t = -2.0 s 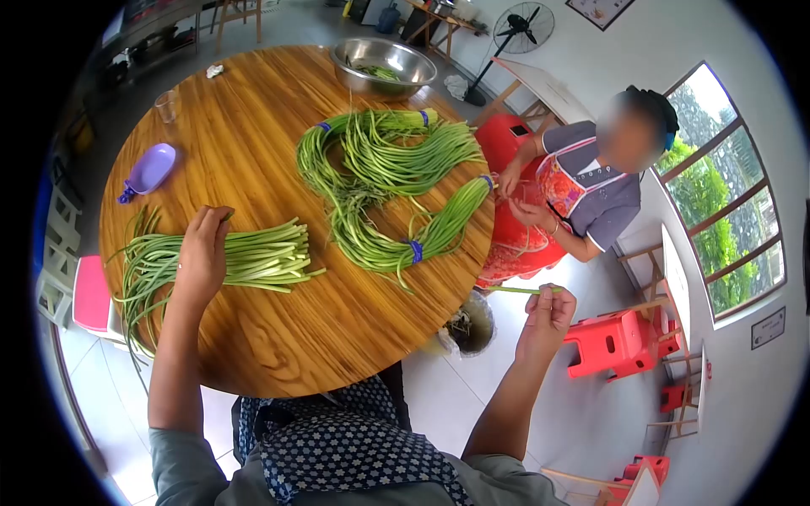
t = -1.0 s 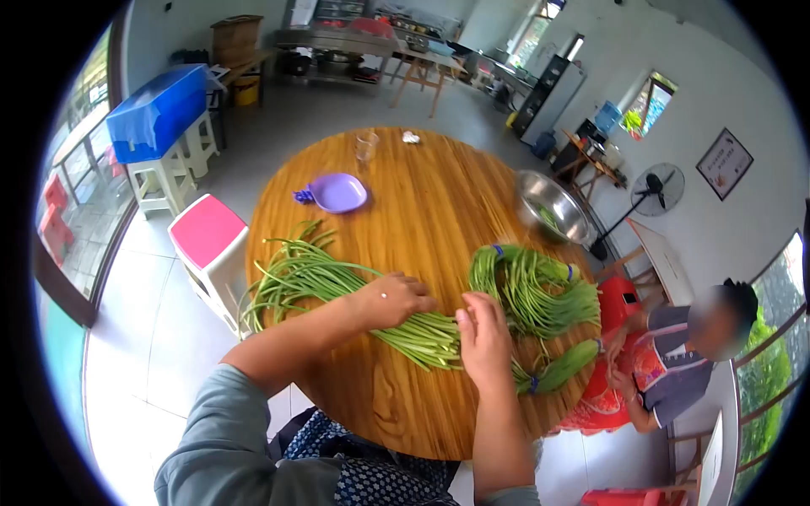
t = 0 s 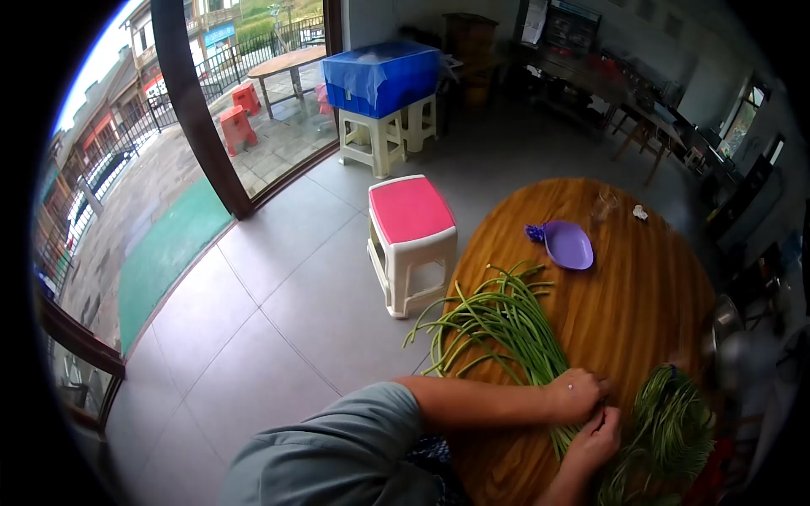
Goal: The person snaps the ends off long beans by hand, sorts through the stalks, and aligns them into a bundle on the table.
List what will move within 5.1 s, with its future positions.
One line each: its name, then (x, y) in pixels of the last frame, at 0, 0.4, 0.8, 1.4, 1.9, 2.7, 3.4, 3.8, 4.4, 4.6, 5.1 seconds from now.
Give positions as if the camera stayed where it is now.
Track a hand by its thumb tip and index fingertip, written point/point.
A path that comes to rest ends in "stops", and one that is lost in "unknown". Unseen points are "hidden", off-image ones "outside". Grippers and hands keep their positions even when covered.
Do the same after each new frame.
left hand: (594, 412)/(599, 399) (610, 405)/(611, 397) (590, 405)/(612, 395) (589, 419)/(604, 408) (586, 415)/(600, 404) (595, 410)/(605, 404) (612, 391)/(619, 385) (590, 419)/(604, 407) (594, 412)/(599, 408) (596, 412)/(601, 407) (606, 362)/(609, 364)
right hand: (602, 411)/(603, 410) (622, 414)/(613, 420) (623, 416)/(628, 409) (610, 419)/(611, 413) (614, 416)/(612, 414) (610, 416)/(615, 411) (633, 419)/(631, 421) (606, 414)/(605, 416) (617, 413)/(612, 417) (615, 414)/(610, 418) (635, 421)/(632, 422)

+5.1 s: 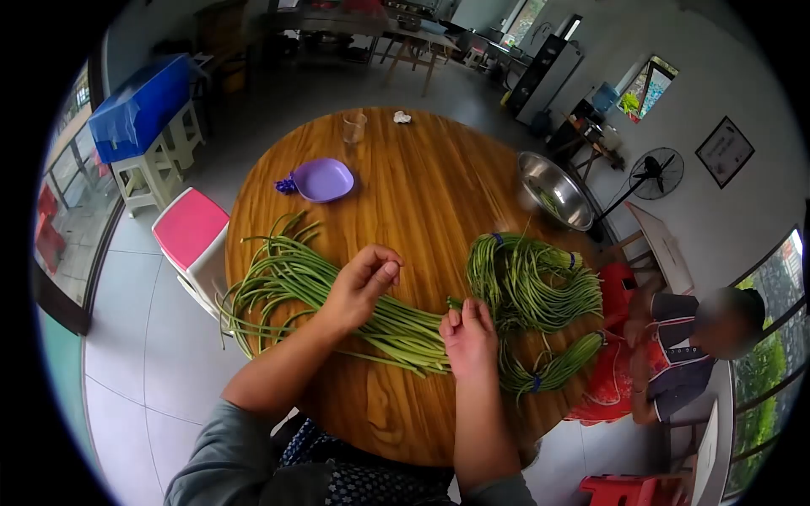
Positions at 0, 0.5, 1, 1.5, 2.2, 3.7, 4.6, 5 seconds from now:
left hand: (393, 267)/(398, 266) (421, 311)/(428, 283) (412, 314)/(416, 307) (420, 301)/(419, 298) (419, 308)/(424, 292) (416, 299)/(427, 293) (374, 332)/(373, 313) (339, 360)/(356, 353)
right hand: (471, 303)/(468, 306) (429, 312)/(431, 310) (435, 311)/(437, 316) (442, 307)/(443, 315) (428, 316)/(429, 313) (450, 309)/(449, 309) (441, 306)/(442, 310) (550, 307)/(549, 310)

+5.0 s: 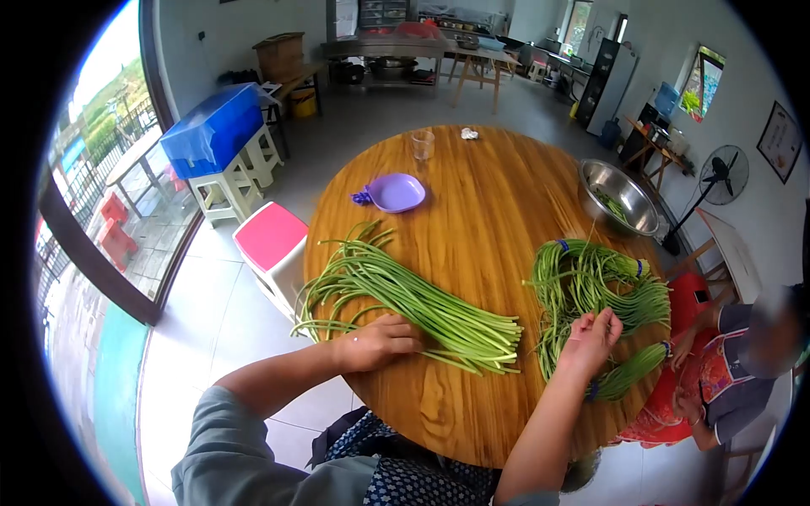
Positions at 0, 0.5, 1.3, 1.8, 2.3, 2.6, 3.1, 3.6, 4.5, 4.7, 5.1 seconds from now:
loose bundle of long beans: (405, 297) (416, 268) stops
left hand: (400, 351)/(417, 345) (424, 313)/(441, 308) (488, 312)/(492, 306) (480, 309)/(480, 305) (479, 327)/(482, 321) (479, 308)/(475, 308) (486, 331)/(488, 325) (450, 256)/(456, 263) (478, 306)/(485, 293) (492, 317)/(495, 304) (491, 322)/(487, 328)
right hand: (608, 309)/(607, 312) (589, 302)/(588, 306) (504, 310)/(507, 309) (494, 317)/(491, 314) (494, 326)/(497, 325) (494, 317)/(492, 312) (500, 323)/(504, 322) (502, 314)/(493, 309) (514, 280)/(512, 277) (495, 309)/(496, 310) (507, 316)/(511, 315)

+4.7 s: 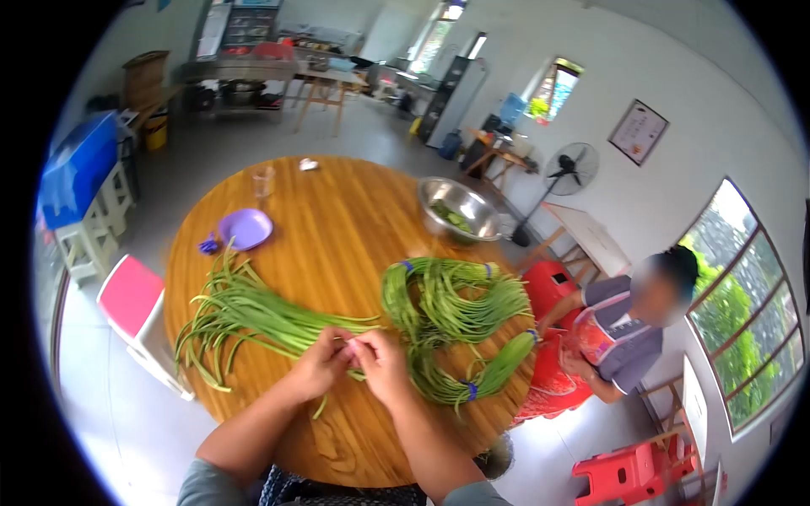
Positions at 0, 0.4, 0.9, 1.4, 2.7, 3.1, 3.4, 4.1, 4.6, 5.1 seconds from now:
left hand: (354, 349)/(353, 337) (354, 354)/(352, 360) (356, 355)/(360, 359) (354, 359)/(356, 333) (361, 368)/(358, 366) (354, 350)/(355, 353) (349, 344)/(349, 347) (345, 361)/(344, 353) (348, 357)/(351, 354) (331, 335)/(345, 324)
right hand: (354, 342)/(355, 343) (368, 346)/(371, 343) (378, 338)/(376, 342) (360, 354)/(361, 348) (369, 353)/(373, 356) (370, 348)/(375, 352) (365, 351)/(370, 350) (359, 360)/(361, 356) (360, 353)/(359, 350) (378, 342)/(371, 345)

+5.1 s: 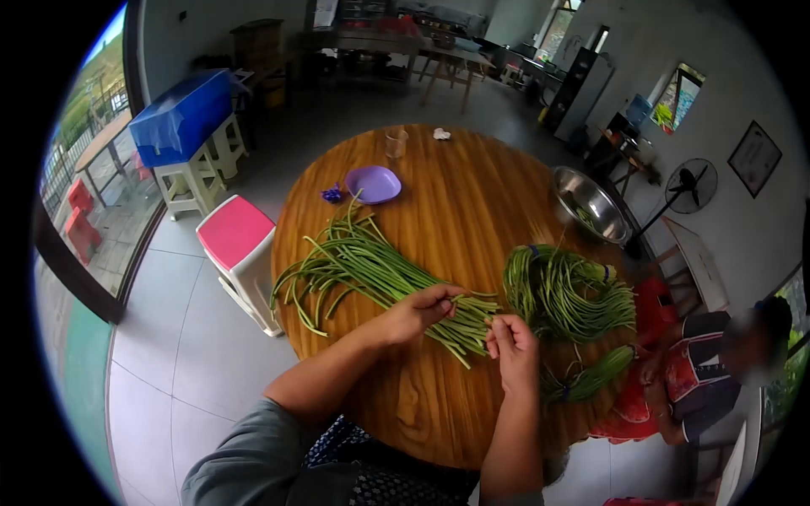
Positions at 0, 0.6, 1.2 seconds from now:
left hand: (448, 302)/(465, 294) (459, 337)/(463, 329) (443, 341)/(456, 329)
right hand: (496, 319)/(487, 321) (489, 333)/(488, 333) (465, 337)/(468, 331)

